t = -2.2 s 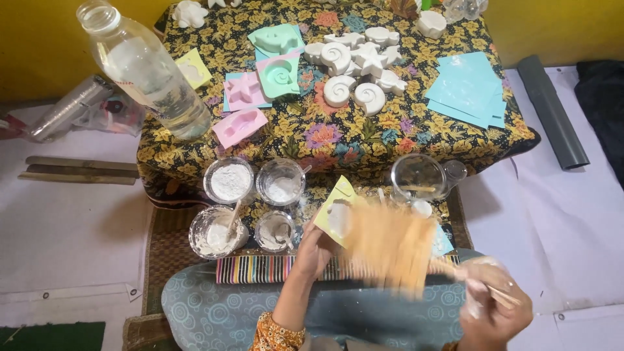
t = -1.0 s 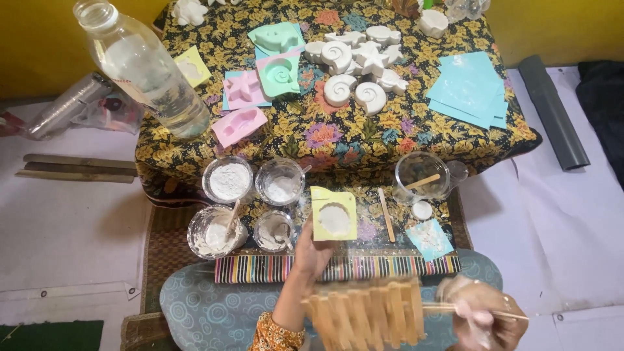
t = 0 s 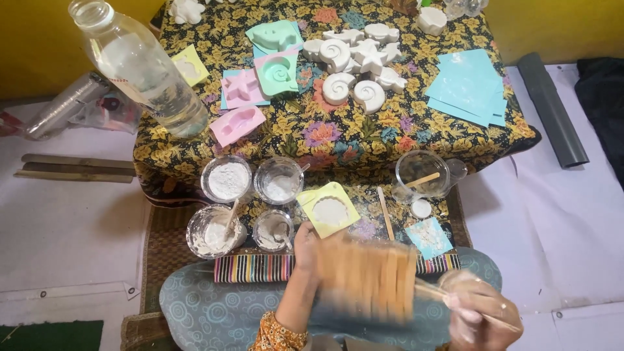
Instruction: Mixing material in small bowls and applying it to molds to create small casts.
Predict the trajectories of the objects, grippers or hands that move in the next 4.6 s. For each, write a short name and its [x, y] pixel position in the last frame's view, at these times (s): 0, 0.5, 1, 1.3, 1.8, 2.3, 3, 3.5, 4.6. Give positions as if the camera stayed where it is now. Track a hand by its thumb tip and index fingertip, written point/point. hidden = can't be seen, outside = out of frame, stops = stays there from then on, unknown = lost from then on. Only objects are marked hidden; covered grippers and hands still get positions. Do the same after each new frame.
yellow silicone mold filled with plaster: [329, 210] [340, 208] [342, 212] [342, 212] [339, 211] [342, 209] [346, 208] [343, 205] [340, 197]
wooden popsicle-stick hand fan: [367, 279] [376, 270] [381, 313] [402, 223] [419, 238] [410, 220] [410, 222] [403, 210] [400, 223]
left hand: [315, 229]/[319, 225] [324, 224]/[337, 217] [326, 224]/[331, 211] [321, 220]/[336, 211] [318, 219]/[332, 204] [322, 218]/[334, 202] [325, 219]/[335, 204] [326, 212]/[332, 201] [326, 203]/[336, 194]
right hand: [462, 313]/[454, 303] [465, 294]/[463, 292] [490, 314]/[487, 309] [445, 310]/[442, 296] [498, 302]/[490, 293] [471, 292]/[467, 289] [468, 284]/[467, 283] [464, 272]/[464, 272] [471, 268]/[470, 268]

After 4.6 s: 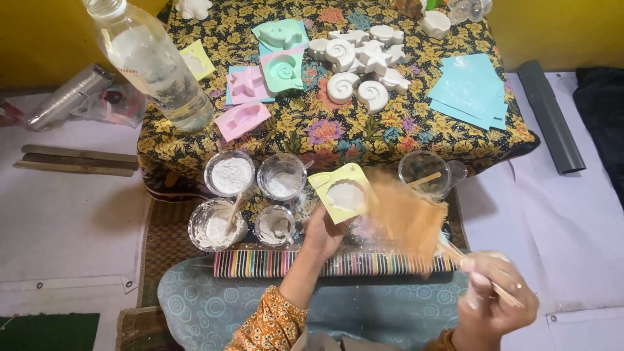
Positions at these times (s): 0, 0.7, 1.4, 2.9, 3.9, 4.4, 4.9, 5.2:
wooden popsicle-stick hand fan: [405, 220] [391, 249] [388, 285] [404, 240] [428, 206] [449, 203] [421, 223] [413, 244]
left hand: [329, 200]/[339, 191] [325, 200]/[338, 195] [327, 206]/[342, 193] [337, 216]/[331, 193] [328, 212]/[332, 194] stops
right hand: [475, 267]/[473, 267] [485, 288]/[478, 286] [494, 309]/[484, 301] [484, 294]/[479, 289] [494, 278]/[491, 274] [507, 260]/[498, 269] [505, 278]/[498, 279] [487, 288]/[476, 287]

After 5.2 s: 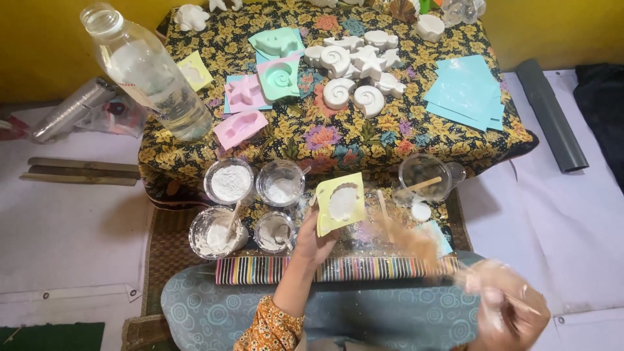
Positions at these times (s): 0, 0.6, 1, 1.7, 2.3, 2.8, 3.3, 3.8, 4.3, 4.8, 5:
wooden popsicle-stick hand fan: [409, 244] [391, 249] [406, 244] [402, 210] [377, 253] [420, 232] [413, 215] [419, 206] [405, 209] [414, 202] [369, 252]
right hand: [484, 286]/[473, 286] [491, 290]/[489, 286] [463, 293]/[452, 286] [466, 287]/[454, 280] [464, 301]/[449, 299] [479, 301]/[472, 302] [466, 291]/[457, 289] [465, 294]/[460, 285] [457, 290]/[447, 286] [465, 285]/[455, 277] [445, 307]/[436, 301]

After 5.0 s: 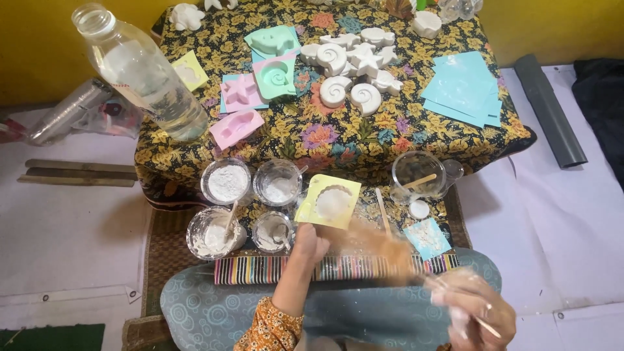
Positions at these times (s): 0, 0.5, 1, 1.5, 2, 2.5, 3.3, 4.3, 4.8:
yellow silicone mold filled with plaster: [331, 202] [333, 201] [335, 202] [335, 207] [332, 212] [330, 208] [325, 212] [327, 214] [327, 217]
wooden popsicle-stick hand fan: [369, 252] [362, 289] [366, 297] [366, 316] [377, 277] [376, 280] [357, 316] [354, 303] [350, 302]
left hand: [317, 202]/[326, 192] [316, 206]/[326, 197] [317, 205]/[323, 194] [318, 212]/[334, 199] [307, 210]/[330, 202] [315, 208]/[325, 199] stops
right hand: [444, 306]/[435, 300] [464, 317]/[440, 316] [470, 311]/[453, 314] [468, 319]/[451, 329] [470, 311]/[471, 317] [476, 306]/[465, 314] [454, 318]/[439, 327] [450, 319]/[434, 326] [443, 316]/[427, 320]

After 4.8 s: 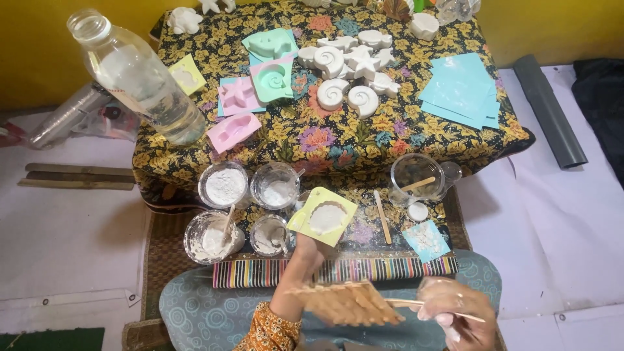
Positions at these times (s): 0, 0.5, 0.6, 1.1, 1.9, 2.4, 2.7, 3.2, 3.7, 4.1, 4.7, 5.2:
wooden popsicle-stick hand fan: [346, 302] [357, 271] [357, 279] [360, 259] [380, 247] [349, 310] [383, 247] [337, 333] [327, 318] [392, 230] [393, 223] [436, 70]
left hand: [312, 203]/[330, 198] [312, 205]/[329, 200] [313, 202]/[329, 197] [313, 203]/[328, 196] [313, 206]/[327, 198] [313, 207]/[325, 198] [314, 207]/[326, 197] [315, 207]/[325, 197] [315, 207]/[324, 196] [315, 207]/[323, 196] [315, 210]/[322, 197] [317, 217]/[329, 211]
right hand: [438, 315]/[423, 319] [437, 313]/[432, 324] [446, 320]/[432, 327] [436, 310]/[424, 309] [447, 307]/[434, 303] [447, 322]/[433, 334] [455, 305]/[447, 296] [426, 327]/[418, 339] [419, 331]/[415, 342] [448, 306]/[448, 296] [444, 286]/[433, 283] [480, 102]/[484, 90]

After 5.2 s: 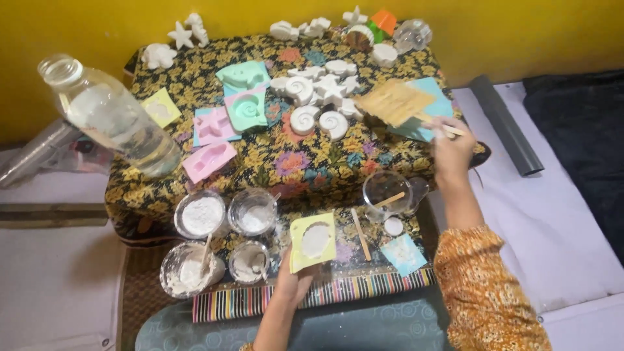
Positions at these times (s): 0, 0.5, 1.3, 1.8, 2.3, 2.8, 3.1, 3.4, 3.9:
yellow silicone mold filled with plaster: [313, 241] [309, 240] [311, 241] [300, 245] [303, 246] [295, 259] [302, 257] [349, 205] [306, 255]
light blue square sheet: [432, 105] [432, 105] [445, 87] [332, 230] [307, 252] [322, 254] [330, 262] [330, 224] [293, 267]
left hand: [297, 244]/[309, 238] [291, 244]/[303, 235] [292, 246]/[305, 239] [303, 248]/[311, 241] [271, 249]/[299, 240] [311, 269]/[312, 249] [316, 268]/[323, 260] [292, 244]/[318, 235] [293, 263]/[309, 253]
right hand: [434, 129]/[436, 118] [448, 115]/[452, 102] [464, 87]/[471, 87] [347, 199]/[341, 188] [323, 223]/[320, 213] [335, 234]/[339, 234] [347, 248]/[345, 250] [358, 228]/[359, 203] [323, 298]/[311, 268]

